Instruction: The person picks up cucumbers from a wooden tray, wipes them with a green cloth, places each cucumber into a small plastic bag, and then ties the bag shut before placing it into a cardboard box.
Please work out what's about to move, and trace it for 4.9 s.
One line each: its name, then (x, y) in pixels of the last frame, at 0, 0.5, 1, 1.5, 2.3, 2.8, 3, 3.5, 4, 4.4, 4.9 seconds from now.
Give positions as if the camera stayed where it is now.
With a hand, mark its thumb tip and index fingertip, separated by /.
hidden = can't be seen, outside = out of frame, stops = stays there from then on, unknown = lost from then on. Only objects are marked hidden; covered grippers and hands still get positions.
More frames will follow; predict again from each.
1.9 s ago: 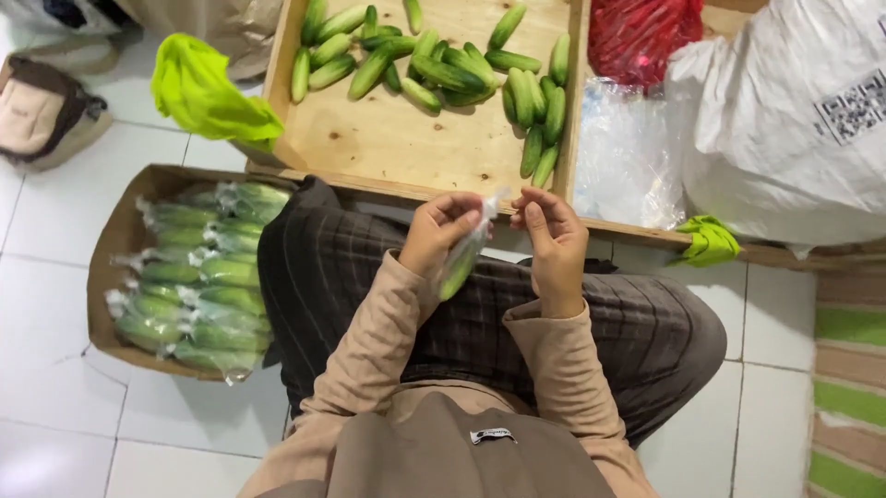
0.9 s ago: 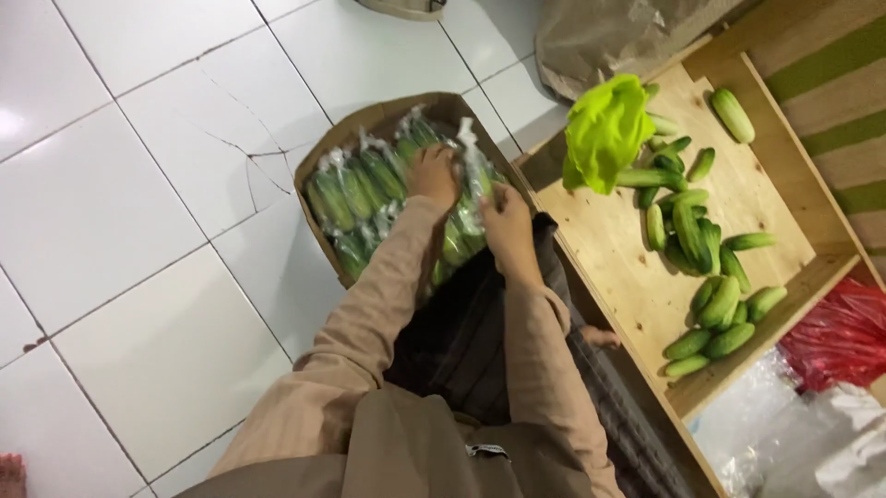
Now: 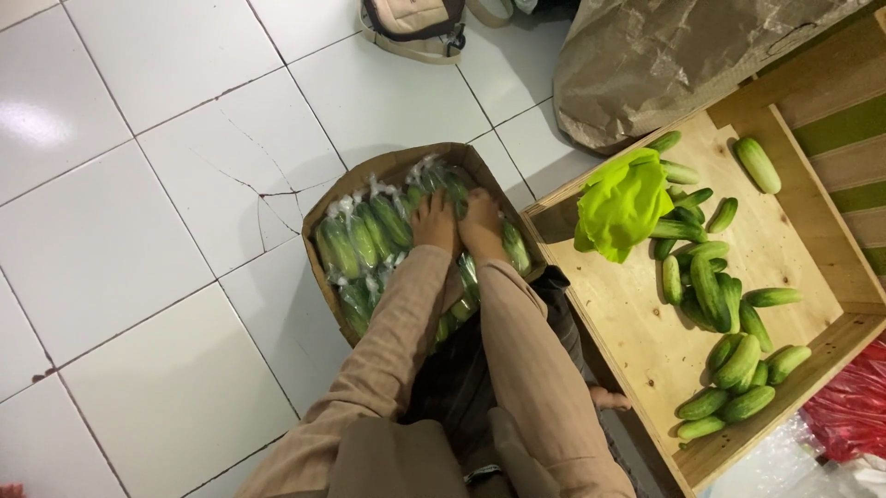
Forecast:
lime green cloth: (622, 203) (622, 203) (630, 188) (651, 301) (675, 487) (687, 497) (682, 491) (680, 486) outside (689, 430) (664, 427)
dark green cucumber: (702, 404) (702, 404) (702, 404) (702, 404) (702, 404) (702, 404) (712, 398) (690, 390) (644, 393) (647, 401) (651, 412)
left hand: (451, 221)/(450, 206) (457, 233)/(459, 205) (460, 216)/(454, 205) (446, 203)/(447, 194) (713, 436)/(722, 414) (756, 445)/(714, 418) (738, 446)/(723, 425) (707, 429)/(699, 402) (675, 413)/(668, 422) (664, 424)/(664, 420) (665, 405)/(654, 414)
right hand: (463, 217)/(468, 201) (473, 211)/(469, 187) (622, 220)/(661, 194) (685, 324)/(694, 319) outside outside outside outside outside (682, 458)/(732, 451) (694, 409)/(698, 420)

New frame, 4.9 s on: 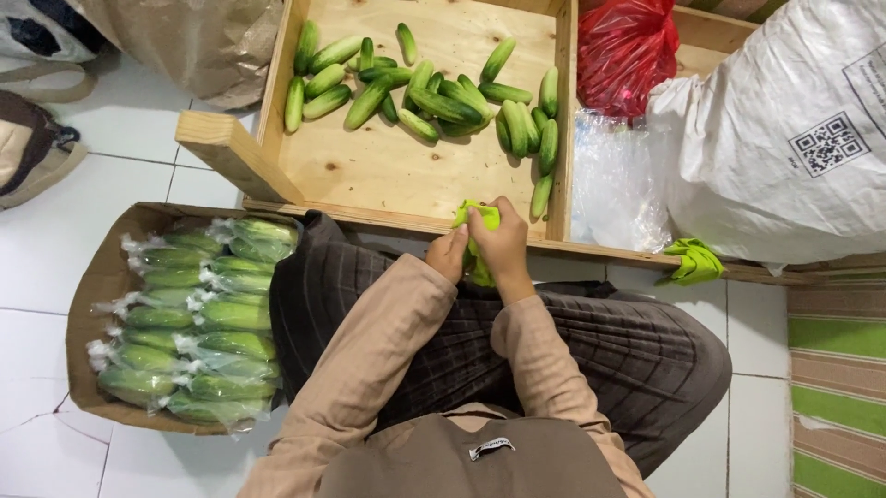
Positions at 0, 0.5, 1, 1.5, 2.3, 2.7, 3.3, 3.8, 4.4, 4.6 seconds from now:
lime green cloth: (478, 238) (491, 250) (480, 257) (477, 265) (449, 228) (467, 221) (477, 241) (514, 239) (474, 221) (480, 234)
left hand: (460, 225)/(475, 235) (480, 232)/(470, 230) (475, 228)/(450, 221) (463, 225)/(471, 217) (456, 224)/(460, 210) (463, 246)/(471, 217) (462, 232)/(469, 236) (474, 239)/(483, 230) (457, 226)/(475, 222) (481, 241)/(481, 239)
right hand: (468, 209)/(481, 213) (510, 209)/(502, 234) (502, 229)/(485, 247) (486, 238)/(475, 228) (464, 242)/(468, 214) (469, 228)/(479, 205) (482, 227)/(480, 225) (547, 223)/(515, 216) (475, 217)/(490, 199) (488, 213)/(483, 228)

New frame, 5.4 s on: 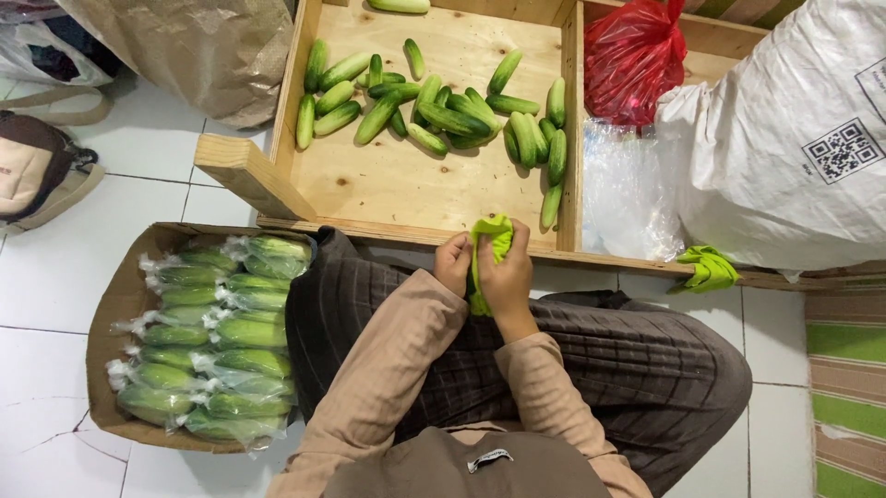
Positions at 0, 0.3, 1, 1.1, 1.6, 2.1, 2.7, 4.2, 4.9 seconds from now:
lime green cloth: (489, 249) (502, 250) (491, 254) (494, 257) (492, 249) (491, 243) (507, 255) (471, 248) (505, 255)
dark green cucumber: hidden (485, 267) (481, 275) (480, 276) (476, 276) (479, 277) (483, 278) (474, 237) (483, 284)
left hand: (469, 235)/(476, 252) (479, 236)/(487, 253) (479, 243)/(484, 256) (490, 247)/(490, 251) (473, 237)/(477, 249) (479, 236)/(490, 242) (495, 249)/(497, 249) (453, 227)/(462, 228) (502, 258)/(503, 241)
right hand: (485, 236)/(499, 223) (519, 221)/(503, 236) (506, 229)/(500, 233) (513, 228)/(501, 241) (494, 229)/(491, 240) (492, 231)/(492, 231) (525, 221)/(507, 243) (466, 260)/(481, 230) (531, 221)/(513, 243)

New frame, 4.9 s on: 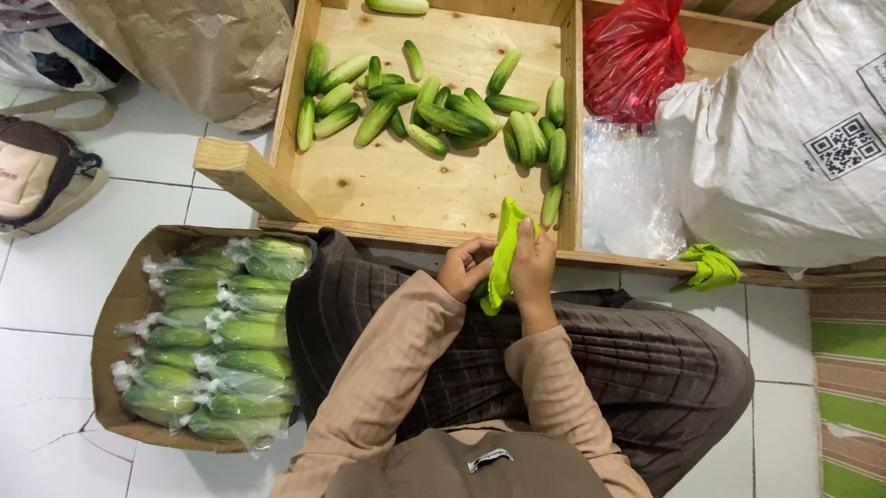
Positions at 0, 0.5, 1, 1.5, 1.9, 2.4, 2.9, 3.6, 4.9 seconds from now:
lime green cloth: (504, 255) (467, 254) (474, 233) (480, 254) (465, 248) (505, 261) (458, 251) (503, 259) (502, 260)
dark green cucumber: (482, 284) (464, 231) (465, 231) (466, 231) (467, 231) (485, 280) (458, 236) hidden hidden
left hand: (500, 257)/(501, 241) (452, 228)/(466, 219) (464, 227)/(478, 228) (471, 231)/(475, 231) (455, 220)/(459, 236) (501, 243)/(500, 259) (443, 220)/(455, 218) (502, 241)/(503, 245) (499, 239)/(508, 236)
right hand: (529, 220)/(511, 243) (463, 267)/(470, 236) (472, 228)/(484, 203) (498, 219)/(486, 236) (459, 252)/(476, 221) (524, 222)/(514, 239) (454, 262)/(472, 228) (518, 226)/(507, 247) (521, 225)/(512, 245)

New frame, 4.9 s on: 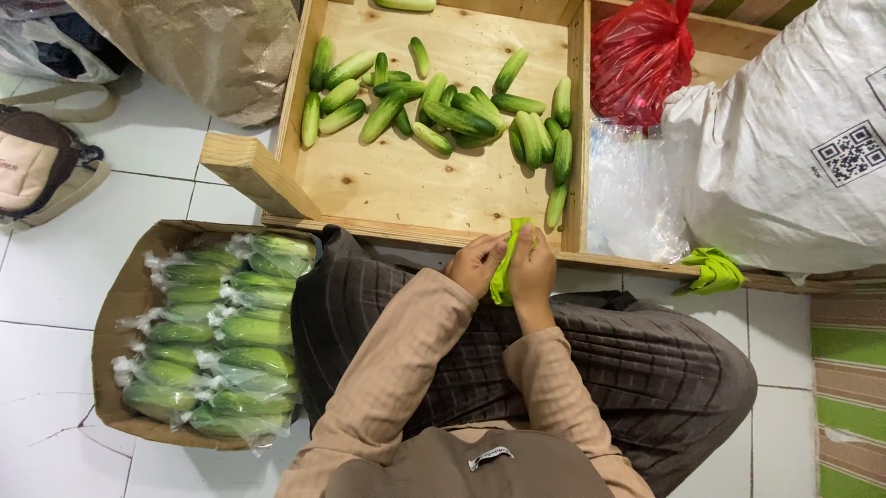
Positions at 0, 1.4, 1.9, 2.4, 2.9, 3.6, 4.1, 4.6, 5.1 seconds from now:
lime green cloth: (507, 261) (492, 256) (473, 292) (426, 260) (262, 199) (251, 169) stops
dark green cucumber: hidden hidden (460, 240) (384, 262) (238, 263) (367, 265) (584, 310) (632, 312) (615, 306)
left hand: (504, 240)/(512, 236) (479, 228)/(483, 239) (476, 238)/(473, 230) (409, 251)/(402, 252) (246, 249)/(260, 243) (385, 262)/(386, 260) (571, 245)/(574, 240) (635, 257)/(618, 229) (627, 281)/(604, 266)
right hand: (526, 226)/(517, 246) (509, 233)/(491, 251) (480, 254)/(471, 286) (436, 243)/(415, 227) (226, 141)/(220, 125) (411, 245)/(386, 242) (599, 304)/(569, 315) (652, 305)/(616, 314) (633, 299)/(599, 309)

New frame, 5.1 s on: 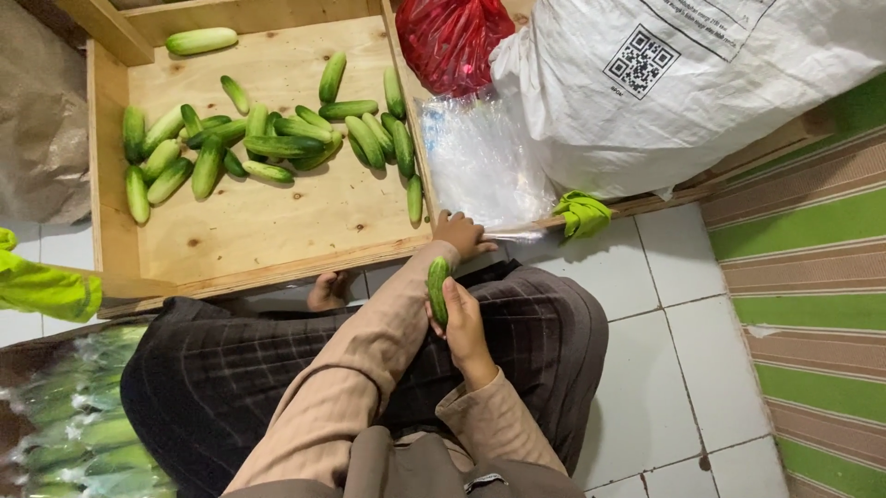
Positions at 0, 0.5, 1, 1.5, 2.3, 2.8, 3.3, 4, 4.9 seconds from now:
dark green cucumber: (439, 289) (443, 286) (466, 282) (428, 262) (334, 295) (323, 319) (317, 322) (274, 291) (285, 297)
small clear plastic bag: (478, 187) (468, 173) (389, 261) (360, 300) (279, 279) (283, 283) (288, 285) (257, 301) (285, 267)
left hand: (497, 247)/(477, 239) (464, 200)/(465, 195) (371, 251)/(376, 246) (343, 291)/(311, 240) (289, 275)/(274, 271) (270, 287)/(274, 282) (277, 287)/(273, 283) (309, 294)/(303, 269) (297, 269)/(301, 270)
right hand: (451, 278)/(427, 296) (456, 275)/(430, 290) (462, 271)/(447, 285) (380, 270)/(401, 266) (339, 317)/(333, 275) (318, 334)/(341, 299) (312, 329)/(320, 309) (252, 307)/(240, 275) (257, 273)/(257, 242)

